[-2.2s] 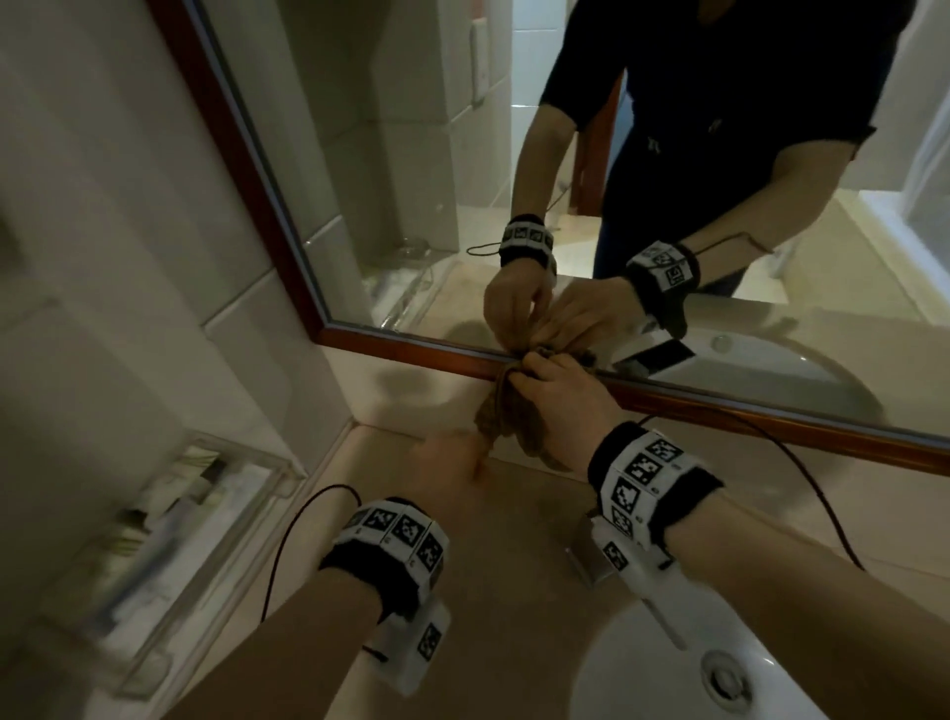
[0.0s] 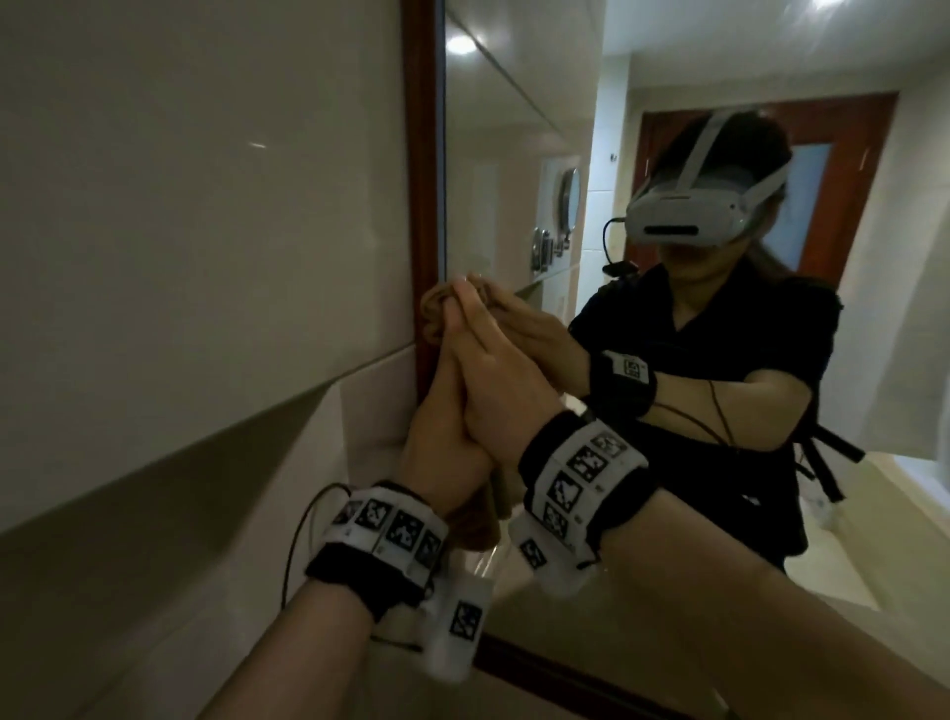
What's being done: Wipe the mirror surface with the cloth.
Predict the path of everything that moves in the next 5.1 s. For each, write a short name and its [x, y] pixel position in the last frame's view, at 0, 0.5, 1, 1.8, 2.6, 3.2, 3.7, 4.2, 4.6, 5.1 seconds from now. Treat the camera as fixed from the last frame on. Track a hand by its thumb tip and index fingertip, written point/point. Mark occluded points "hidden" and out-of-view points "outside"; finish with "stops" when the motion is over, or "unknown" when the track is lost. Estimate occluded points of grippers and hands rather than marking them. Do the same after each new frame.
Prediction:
brown striped cloth: hidden [462, 378] [571, 337] [617, 150] [586, 257] [513, 259] [609, 273] [614, 328] [584, 472] [554, 534]

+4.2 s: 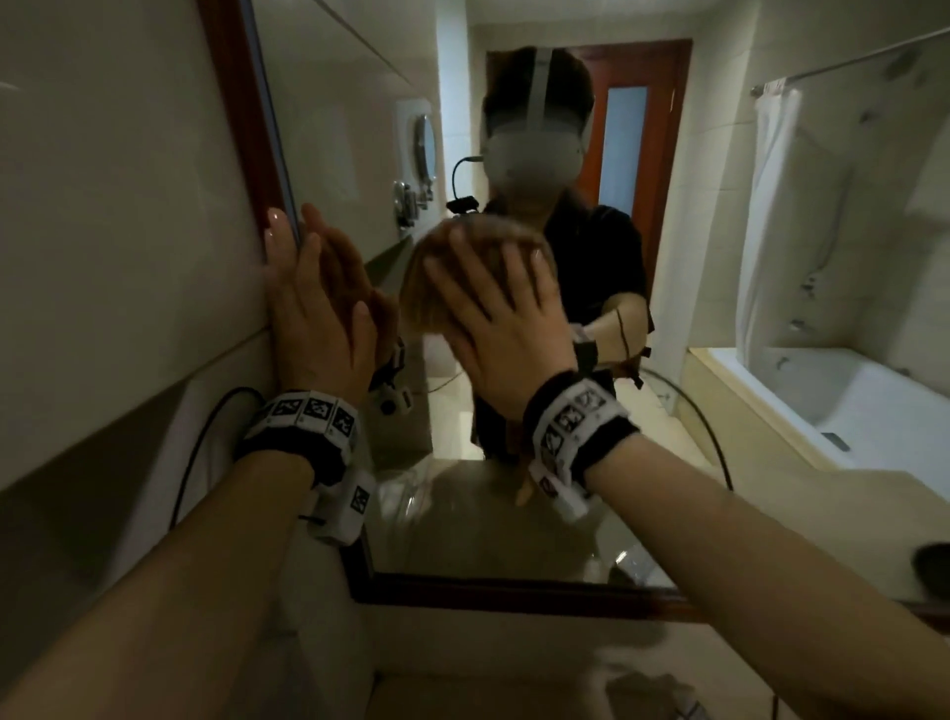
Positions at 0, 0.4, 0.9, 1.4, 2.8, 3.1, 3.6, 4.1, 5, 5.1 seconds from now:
brown striped cloth: [478, 278] [473, 412] [457, 473] [440, 410] [436, 535] [559, 503] [480, 557] [479, 495] [465, 419] [464, 410]
left hand: [362, 303]/[316, 236] [363, 307]/[323, 245] [368, 308]/[323, 246] [365, 306]/[318, 243] [369, 308]/[326, 245] [372, 310]/[327, 250] [372, 313]/[333, 254] [372, 312]/[331, 254] [363, 306]/[330, 246] [365, 315]/[335, 254]
right hand: [445, 329]/[437, 260] [460, 455]/[436, 405] [469, 516]/[432, 469] [436, 462]/[411, 408] [453, 601]/[427, 548] [539, 549]/[525, 490] [475, 614]/[451, 554] [460, 549]/[453, 489] [441, 484]/[439, 415] [443, 470]/[439, 403]

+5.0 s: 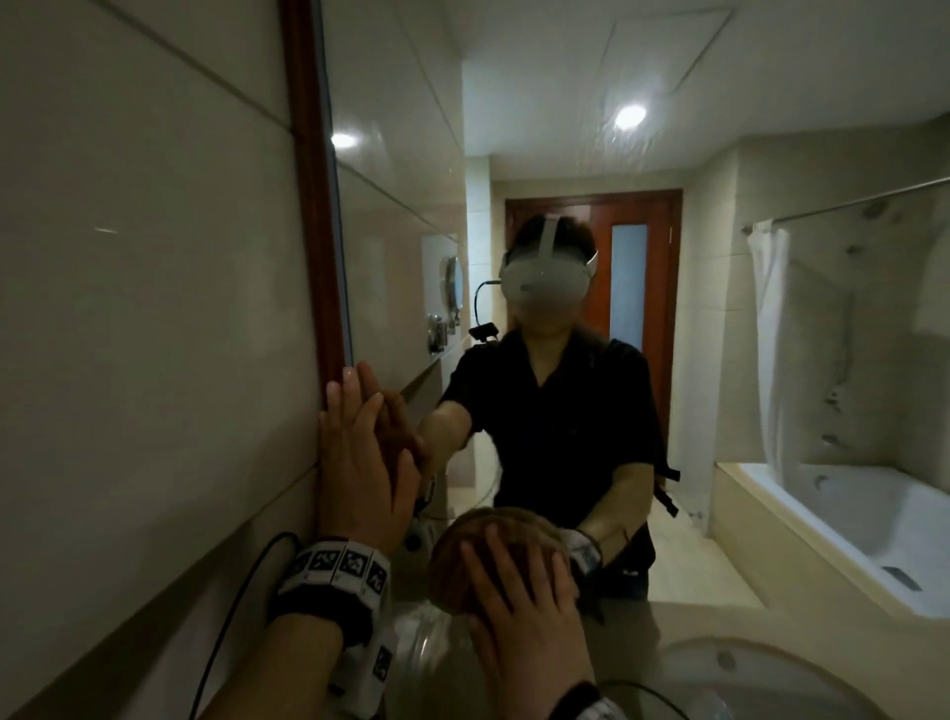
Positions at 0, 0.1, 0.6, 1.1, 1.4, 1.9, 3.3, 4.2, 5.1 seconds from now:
brown striped cloth: [497, 561] [497, 551] [515, 552] [543, 616] outside outside outside [607, 706] [582, 389]
left hand: [404, 446]/[379, 391] [406, 455]/[384, 400] [520, 564]/[512, 521] [518, 536]/[512, 533] [511, 684]/[529, 689] outside outside [441, 690]/[453, 670] [527, 375]/[486, 364]
right hand: [472, 638]/[470, 556] [475, 622]/[472, 543] [479, 669]/[469, 570] [552, 624]/[548, 613] outside outside outside [761, 700]/[793, 688] [716, 366]/[713, 342]

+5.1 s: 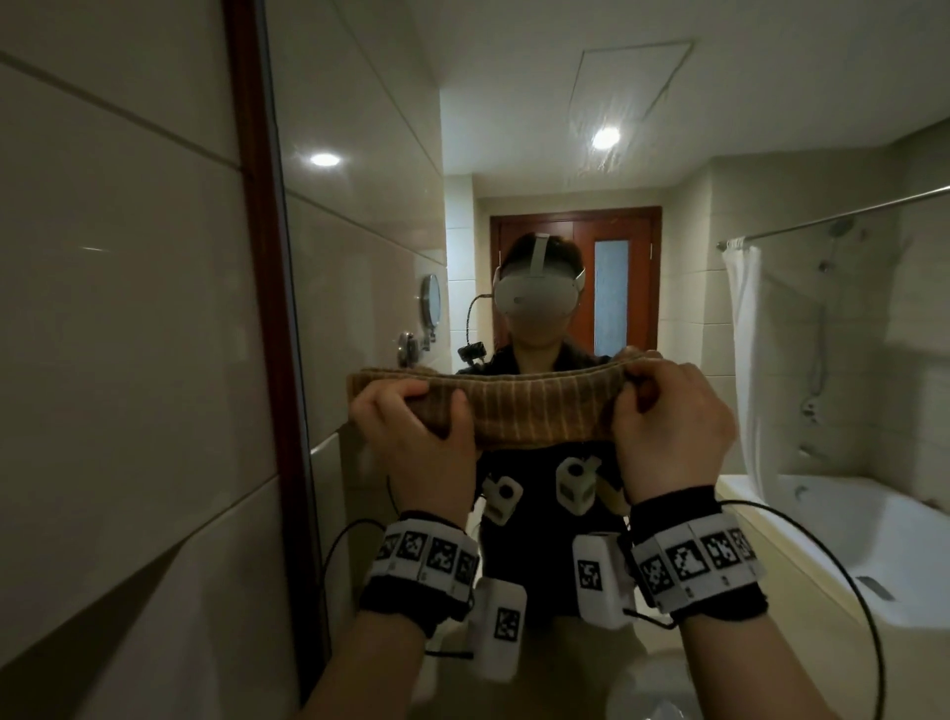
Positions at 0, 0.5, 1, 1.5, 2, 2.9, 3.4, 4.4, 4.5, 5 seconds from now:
brown striped cloth: [512, 408] [508, 397] [545, 359] [578, 590] [652, 397] [683, 539] [754, 402] [758, 661] [761, 664] [843, 399]
left hand: [462, 395]/[423, 385] [513, 402]/[390, 370] [548, 368]/[428, 322] [584, 598]/[467, 551] [658, 402]/[527, 358] [690, 543]/[559, 514] [754, 405]/[611, 380] [763, 672]/[631, 625] [765, 669]/[634, 626] [876, 407]/[716, 355]
right hand: [634, 386]/[631, 364] [540, 393]/[601, 337] [577, 365]/[629, 303] [608, 598]/[657, 537] [698, 411]/[755, 362] [720, 551]/[791, 508] [785, 404]/[875, 354] [800, 675]/[876, 641] [800, 672]/[879, 640] [895, 403]/outside

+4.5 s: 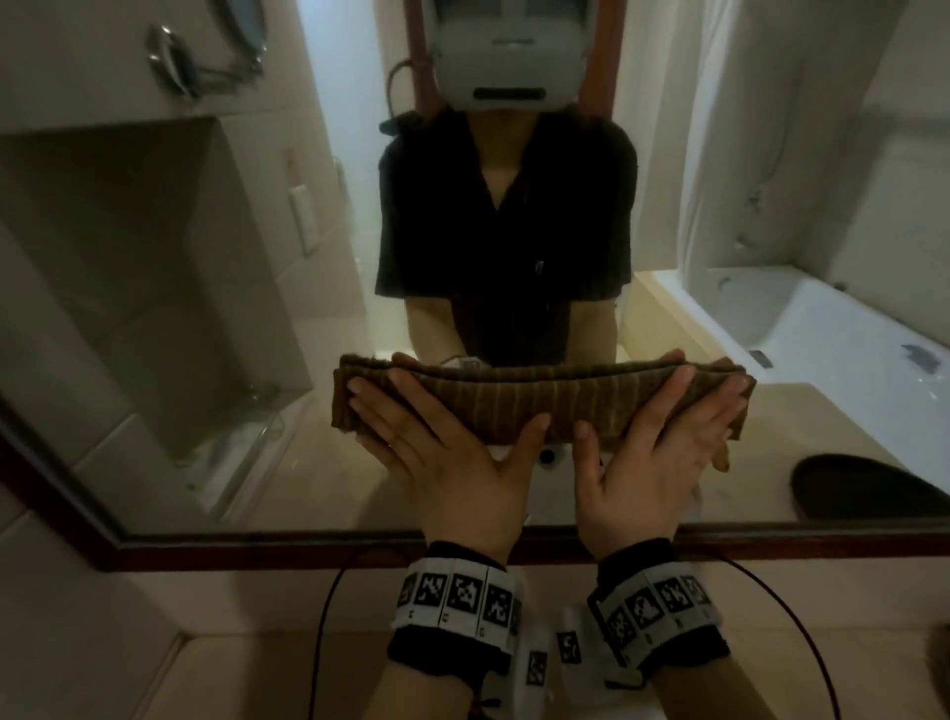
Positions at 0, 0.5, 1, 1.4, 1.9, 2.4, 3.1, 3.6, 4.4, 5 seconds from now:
brown striped cloth: [542, 408] outside [826, 77] [738, 479] [735, 522] [935, 271] outside outside [911, 521] outside
left hand: [546, 413]/[391, 380] outside [832, 103]/[588, 35] [734, 487]/[607, 464] [736, 516]/[609, 502] outside/[757, 233] outside outside/[881, 349] [913, 521]/[785, 497] outside
right hand: [587, 413]/[686, 373] outside [877, 100]/outside [763, 480]/[858, 445] [765, 518]/[855, 490] outside outside outside [937, 522]/outside outside

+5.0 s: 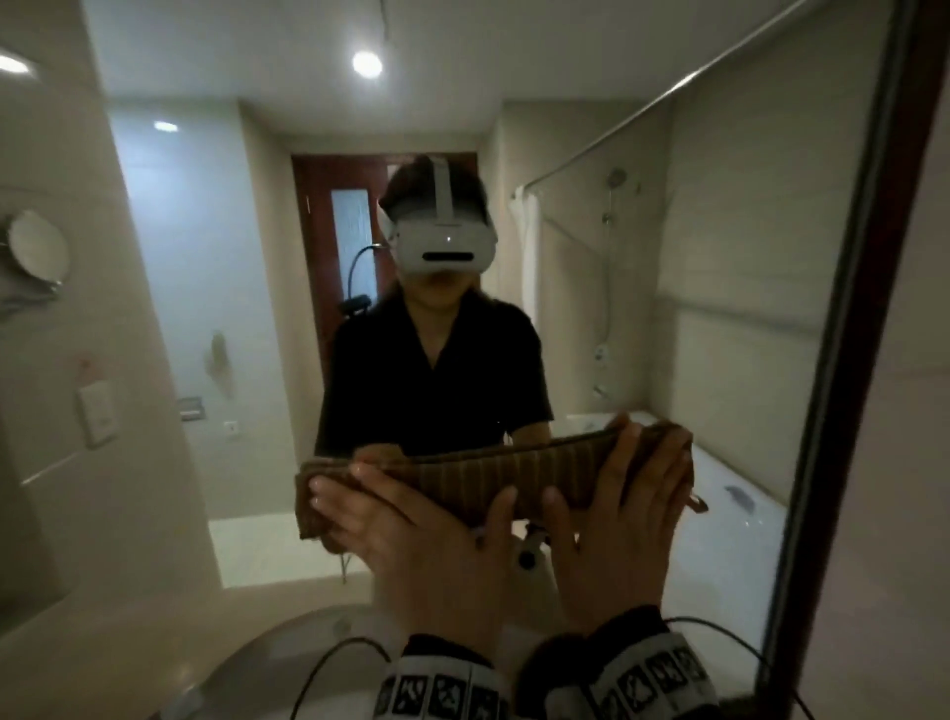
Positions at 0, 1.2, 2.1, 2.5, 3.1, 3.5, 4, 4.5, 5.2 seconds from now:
brown striped cloth: [497, 485] [698, 32] [654, 355] [740, 3] [747, 80] [762, 88] [653, 531] outside outside
left hand: [513, 481]/[364, 463] [704, 41]/outside [671, 362]/[519, 314] [737, 37]/outside [754, 151]/[712, 18] [761, 171]/[727, 38] [652, 549]/[546, 495] outside/[542, 694] outside
right hand: [554, 483]/[633, 426] [736, 67]/outside [698, 362]/[764, 301] [777, 28]/outside [749, 141]/outside [749, 165]/[798, 30] [697, 552]/[741, 487] outside/[722, 677] outside

